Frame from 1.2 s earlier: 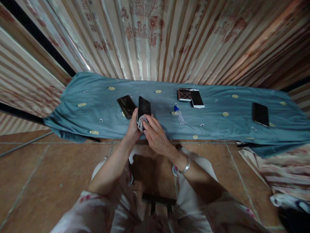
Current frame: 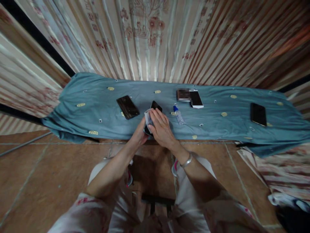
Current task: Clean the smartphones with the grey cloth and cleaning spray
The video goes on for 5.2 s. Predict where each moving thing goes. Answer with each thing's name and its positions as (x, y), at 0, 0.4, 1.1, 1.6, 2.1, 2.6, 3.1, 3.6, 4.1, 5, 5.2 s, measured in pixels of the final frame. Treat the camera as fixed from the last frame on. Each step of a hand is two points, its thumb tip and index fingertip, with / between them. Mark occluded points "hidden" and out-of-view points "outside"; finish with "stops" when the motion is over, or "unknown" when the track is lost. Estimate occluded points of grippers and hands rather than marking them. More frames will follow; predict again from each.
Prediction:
blue-purple gradient smartphone: (153, 117) (156, 124) (154, 121) (148, 116) (143, 112) (144, 111) (150, 115) (150, 117) (143, 113) (140, 110) (141, 111)
grey cleaning cloth: (148, 118) (154, 113) (158, 112) (153, 116) (144, 120) (146, 120) (153, 115) (156, 112) (149, 119) (142, 129) (139, 126)
left hand: (148, 114)/(152, 115) (153, 117)/(157, 119) (151, 115)/(154, 119) (143, 111)/(147, 114) (136, 108)/(141, 111) (137, 108)/(143, 110) (144, 111)/(149, 113) (145, 113)/(149, 115) (137, 108)/(140, 112) (133, 106)/(144, 110) (134, 107)/(145, 110)
right hand: (148, 125)/(148, 111) (155, 119)/(154, 107) (158, 116)/(158, 106) (153, 120)/(153, 110) (145, 129)/(144, 117) (148, 126)/(147, 115) (154, 118)/(154, 109) (156, 116)/(157, 107) (149, 125)/(149, 114) (144, 136)/(142, 122) (141, 139)/(139, 124)

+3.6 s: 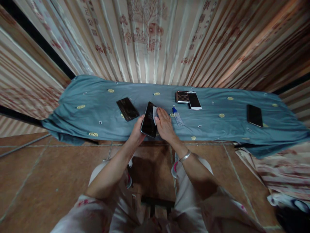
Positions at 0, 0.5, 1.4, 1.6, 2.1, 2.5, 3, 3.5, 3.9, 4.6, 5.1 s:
blue-purple gradient smartphone: (150, 119) (142, 115) (140, 112) (141, 112) (145, 114) (147, 115) (150, 116) (154, 121) (155, 125) (154, 122) (152, 121)
grey cleaning cloth: (155, 114) (148, 121) (142, 130) (138, 128) (138, 128) (139, 128) (146, 123) (152, 117) (156, 113) stops
left hand: (145, 114)/(149, 116) (137, 110)/(140, 114) (133, 108)/(144, 112) (134, 109)/(144, 112) (139, 112)/(145, 115) unknown
right hand: (156, 117)/(156, 109) (149, 127)/(148, 116) (144, 138)/(141, 124) (141, 140)/(139, 126) (140, 139)/(137, 125) (142, 134)/(141, 120) (147, 127)/(147, 115) (154, 122)/(153, 110) (157, 118)/(157, 107) stops

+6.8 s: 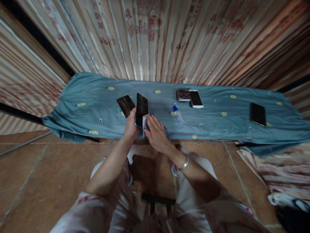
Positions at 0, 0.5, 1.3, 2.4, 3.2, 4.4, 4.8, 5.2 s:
blue-purple gradient smartphone: (141, 110) (145, 112) (150, 116) (156, 122) (154, 114) (157, 114) (156, 115) (157, 118)
grey cleaning cloth: (145, 123) (144, 122) (151, 117) (159, 110) (158, 119) (169, 119) (169, 119) (172, 115)
right hand: (145, 129)/(145, 118) (145, 130)/(143, 118) (151, 122)/(151, 111) (160, 113)/(159, 105) (157, 114)/(153, 119) (166, 108)/(165, 111) (165, 108)/(165, 111) (171, 104)/(168, 107)

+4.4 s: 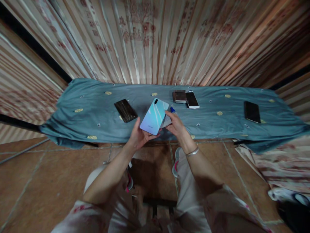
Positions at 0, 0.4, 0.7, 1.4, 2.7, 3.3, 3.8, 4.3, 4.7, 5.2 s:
blue-purple gradient smartphone: (155, 116) (154, 118) (155, 120) (154, 121) (154, 124) (155, 124) (156, 125) (156, 125) (156, 124) (154, 122)
grey cleaning cloth: (166, 121) (166, 121) (169, 117) (169, 110) (157, 110) (157, 110) (159, 109) (161, 110) (161, 110) (157, 111)
left hand: (139, 117)/(154, 119) (143, 119)/(156, 118) (144, 120)/(159, 122) (147, 122)/(157, 122) (150, 125)/(156, 125) (151, 124)/(155, 125) (152, 126)/(156, 127) (151, 125)/(158, 127) (152, 124)/(158, 127) (149, 123)/(155, 124)
right hand: (163, 110)/(163, 113) (162, 110)/(162, 113) (167, 106)/(165, 109) (171, 106)/(166, 110) (159, 118)/(155, 108) (159, 119)/(154, 108) (161, 117)/(157, 107) (163, 115)/(158, 108) (163, 115)/(158, 107) (159, 118)/(155, 110)

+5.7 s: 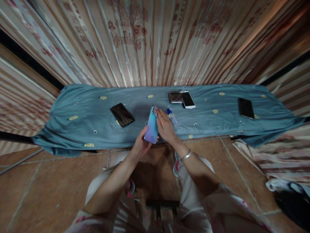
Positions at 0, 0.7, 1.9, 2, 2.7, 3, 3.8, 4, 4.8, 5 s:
blue-purple gradient smartphone: (152, 126) (148, 121) (156, 126) (155, 124) (144, 118) (140, 117) (123, 117) (121, 118) (131, 122) (133, 123)
grey cleaning cloth: (155, 112) (157, 114) (156, 113) (154, 114) (138, 130) (136, 131) (130, 130) (130, 131) (138, 122) (140, 119)
left hand: (147, 126)/(153, 128) (142, 123)/(150, 122) (149, 124)/(158, 123) (149, 123)/(157, 122) (136, 118)/(143, 123) (133, 118)/(139, 124) (114, 118)/(127, 119) (112, 119)/(123, 120) (124, 125)/(132, 122) (127, 126)/(134, 123)
right hand: (157, 119)/(154, 109) (157, 118)/(152, 111) (156, 122)/(153, 111) (154, 124)/(151, 112) (142, 134)/(136, 127) (138, 132)/(135, 129) (131, 134)/(128, 130) (132, 133)/(127, 129) (139, 124)/(135, 119) (142, 122)/(138, 116)

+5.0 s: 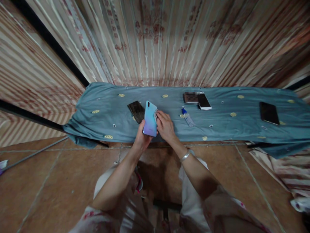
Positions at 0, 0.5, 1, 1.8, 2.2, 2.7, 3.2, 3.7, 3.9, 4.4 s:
blue-purple gradient smartphone: (150, 118) (155, 122) (155, 123) (154, 120) (158, 125) (153, 120) (150, 119) (148, 117) (148, 117) (153, 118)
grey cleaning cloth: (156, 115) (159, 113) (156, 114) (151, 123) (157, 114) (148, 124) (146, 128) (151, 128) (153, 128) (159, 125)
left hand: (144, 121)/(151, 118) (148, 123)/(156, 121) (150, 123)/(156, 121) (147, 121)/(153, 119) (153, 123)/(160, 124) (146, 120)/(154, 120) (143, 118)/(150, 122) (141, 118)/(150, 119) (141, 118)/(151, 118) (147, 120)/(155, 118)
right hand: (158, 119)/(154, 113) (161, 116)/(158, 110) (158, 119)/(154, 112) (154, 128)/(148, 119) (159, 121)/(155, 113) (152, 131)/(146, 122) (152, 135)/(144, 126) (156, 136)/(148, 127) (157, 134)/(150, 126) (162, 128)/(156, 120)

